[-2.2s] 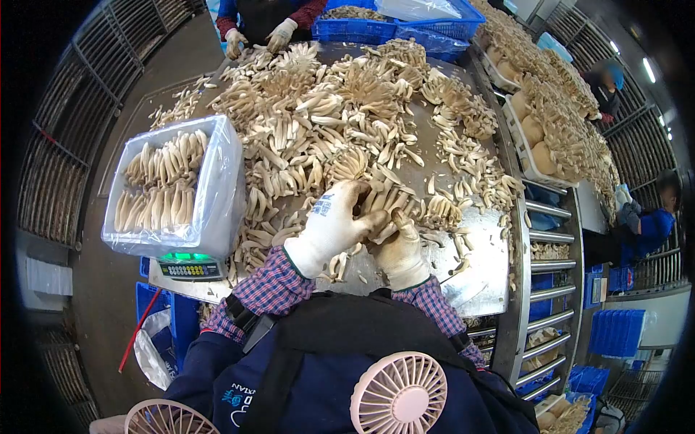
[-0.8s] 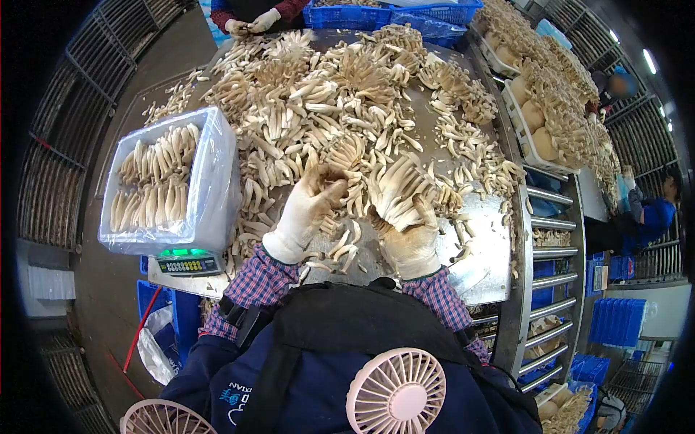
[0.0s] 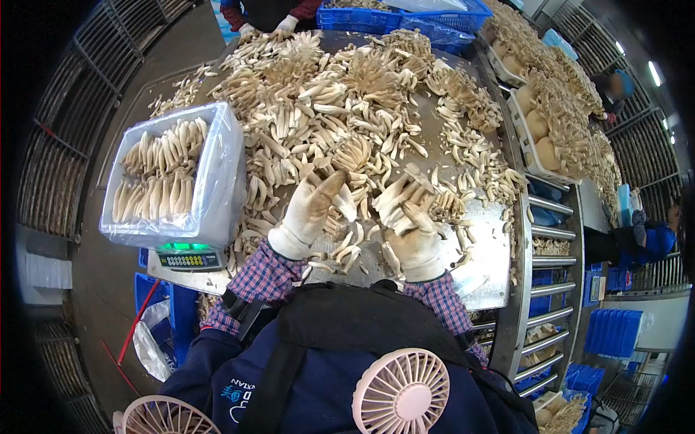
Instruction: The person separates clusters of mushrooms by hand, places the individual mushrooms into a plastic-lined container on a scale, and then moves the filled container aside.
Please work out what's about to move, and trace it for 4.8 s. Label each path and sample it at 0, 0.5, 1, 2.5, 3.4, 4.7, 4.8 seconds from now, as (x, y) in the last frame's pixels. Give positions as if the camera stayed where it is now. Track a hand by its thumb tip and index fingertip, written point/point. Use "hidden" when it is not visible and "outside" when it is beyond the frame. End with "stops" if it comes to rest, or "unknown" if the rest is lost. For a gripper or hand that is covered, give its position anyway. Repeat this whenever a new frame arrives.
long-stemmed mushroom bunch: (402, 200) (375, 194) (373, 205) (350, 199) (342, 198) (338, 208) (327, 203)
left hand: (345, 183)/(348, 177) (367, 207)/(367, 186) (368, 219)/(368, 194) (360, 211)/(355, 187) (350, 191)/(358, 192) (351, 223)/(343, 200) (343, 214)/(336, 196)
right hand: (412, 208)/(411, 182) (382, 222)/(378, 186) (387, 206)/(387, 186) (367, 227)/(364, 211) (361, 222)/(358, 189) (360, 197)/(346, 188) (354, 202)/(352, 185)

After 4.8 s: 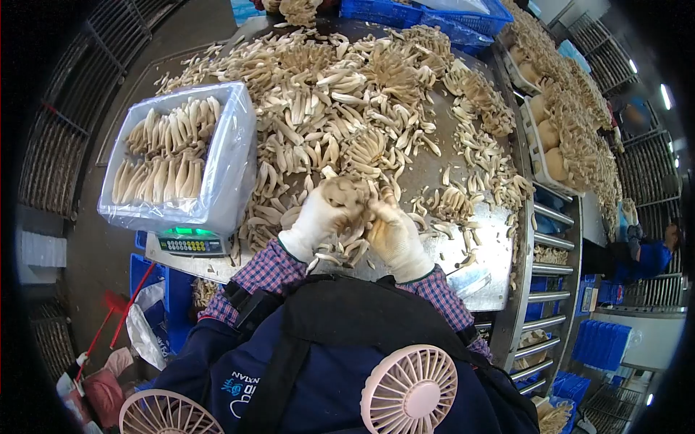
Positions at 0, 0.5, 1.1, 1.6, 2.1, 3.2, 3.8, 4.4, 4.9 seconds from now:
long-stemmed mushroom bunch: (345, 196) (324, 192) (122, 120) (161, 127) (140, 129) hidden hidden hidden hidden
large-capped mushroom cluster: (496, 118) (496, 118) (496, 118) (496, 118) (496, 118) (496, 118) (496, 118) (492, 116) (433, 153)
fan-shaped mushroom cluster: (366, 149) (366, 149) (366, 149) (366, 149) (366, 149) (366, 149) (373, 105) (367, 92) (367, 92)
left hand: (361, 210)/(355, 190) (339, 208)/(336, 195) (131, 132)/(132, 115) (150, 138)/(157, 137) (130, 116)/(140, 94) (316, 264)/(327, 236) (373, 166)/(383, 155) (372, 143)/(384, 131) (384, 149)/(391, 131)
right hand: (375, 199)/(373, 180) (355, 207)/(356, 180) (377, 242)/(378, 223) (370, 267)/(372, 254) (334, 265)/(343, 252) (367, 236)/(386, 214) (408, 123)/(418, 110) (507, 110)/(503, 112) (457, 141)/(446, 142)

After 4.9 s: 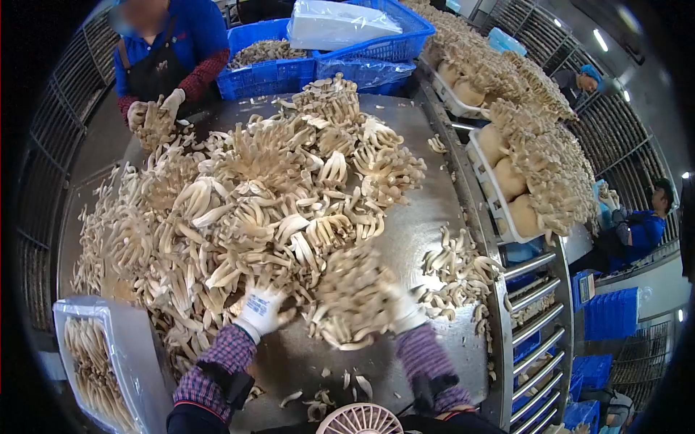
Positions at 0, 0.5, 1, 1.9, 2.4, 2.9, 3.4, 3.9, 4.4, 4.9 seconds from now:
large-capped mushroom cluster: (354, 293) (305, 333) stops
small-capped mushroom cluster: (393, 174) (393, 182) (413, 208) (373, 293) stops
small white-stemmed mushroom bunch: (333, 169) (333, 169) (333, 169) (330, 168) (318, 314) (275, 420) outside outside outside (107, 394)
left hand: (291, 311)/(292, 283) (269, 366)/(263, 341) (268, 365)/(263, 343) (267, 367)/(260, 342) (260, 371)/(244, 349) outside/(184, 416) outside/(235, 428) outside outside (109, 413)/(101, 399)
right hand: (380, 281)/(370, 270) (410, 179)/(428, 169) (426, 216)/(419, 203) (325, 182)/(333, 171) (322, 288)/(293, 292) (270, 416)/(256, 417) outside outside outside outside/(268, 415)

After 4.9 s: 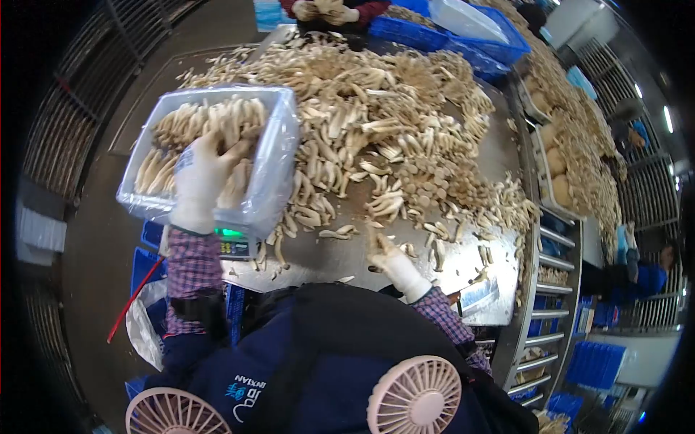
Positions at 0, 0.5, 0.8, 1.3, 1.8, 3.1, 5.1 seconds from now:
large-capped mushroom cluster: (427, 182) (427, 182) (425, 177) (433, 200) (400, 231) (378, 288) (425, 242)
small white-stemmed mushroom bunch: (235, 146) (233, 175) hidden hidden hidden hidden hidden
short mushroom clump: hidden hidden hidden hidden hidden (389, 249) (386, 216)
left hand: (241, 148)/(235, 138) (252, 171)/(245, 162) (405, 177)/(413, 158) (409, 167)/(408, 152) (405, 221)/(408, 202) (352, 278)/(339, 271) (363, 199)/(387, 194)
right hand: (371, 253)/(374, 235) (449, 205)/(455, 194) (428, 182)/(445, 169) (450, 207)/(453, 200) (422, 217)/(426, 197) (401, 282)/(389, 276) (417, 249)/(427, 227)

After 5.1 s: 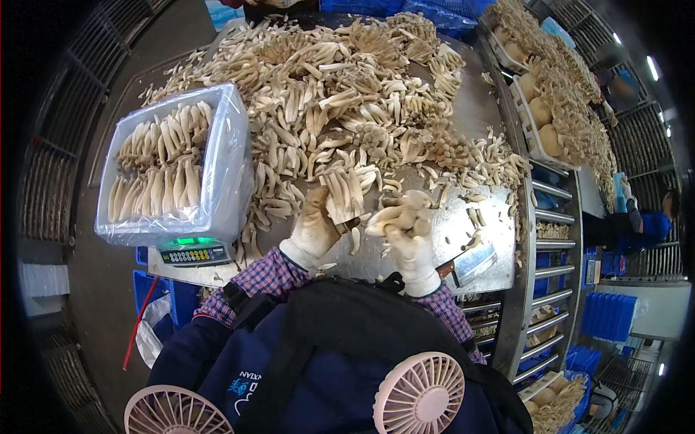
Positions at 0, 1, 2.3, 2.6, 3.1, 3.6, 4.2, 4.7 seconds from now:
large-capped mushroom cluster: (400, 215) (373, 208) (380, 213) (371, 226) (369, 220) (335, 250) (385, 249) (318, 265)
short mushroom clump: (344, 195) (320, 200) (310, 203) (319, 209) (311, 208) (290, 189) (142, 188) (135, 198)
left hand: (317, 181)/(344, 170) (301, 200)/(318, 188) (318, 218)/(327, 197) (309, 190)/(325, 184) (298, 188)/(316, 189) (309, 198)/(301, 176) (134, 190)/(124, 175) (128, 204)/(129, 195)
right hand: (384, 226)/(393, 200) (352, 213)/(363, 196) (382, 208)/(379, 195) (379, 221)/(371, 204) (361, 239)/(357, 195) (330, 276)/(314, 243) (393, 235)/(377, 221) (322, 275)/(312, 253)

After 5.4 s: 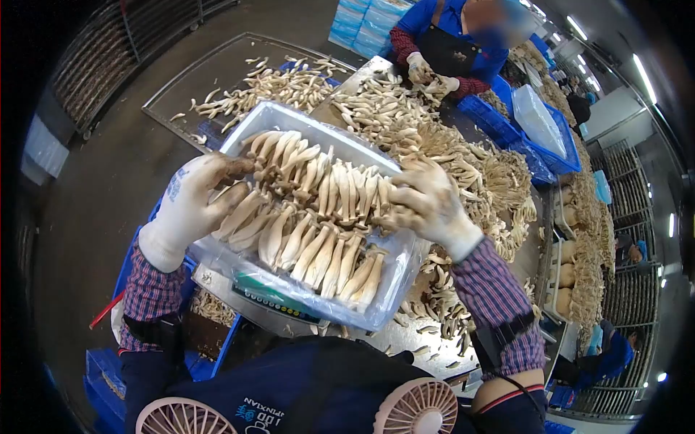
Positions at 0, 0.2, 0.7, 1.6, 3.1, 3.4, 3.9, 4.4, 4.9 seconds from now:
large-capped mushroom cluster: (400, 201) (382, 199) hidden hidden hidden hidden hidden hidden hidden
few loose mushrooms: hidden hidden (401, 209) (470, 232) (469, 340) (466, 335) (448, 340) hidden hidden
brown-capped mushroom clump: hidden hidden hidden (460, 269) (460, 269) (460, 269) (460, 269) (467, 279) (472, 310)
left hand: (239, 188)/(246, 167) (245, 177)/(255, 157) (399, 207)/(406, 192) (465, 241)/(463, 224) (479, 331)/(473, 327) (476, 329)/(471, 329) (454, 331)/(455, 310) (478, 277)/(465, 257) (493, 295)/(481, 295)
right hand: (394, 212)/(394, 199) (393, 213)/(370, 189) (493, 297)/(503, 283) (467, 363)/(463, 351) (481, 337)/(466, 332) (472, 337)/(462, 327) (462, 342)/(453, 328) (487, 300)/(486, 289) (496, 332)/(493, 304)

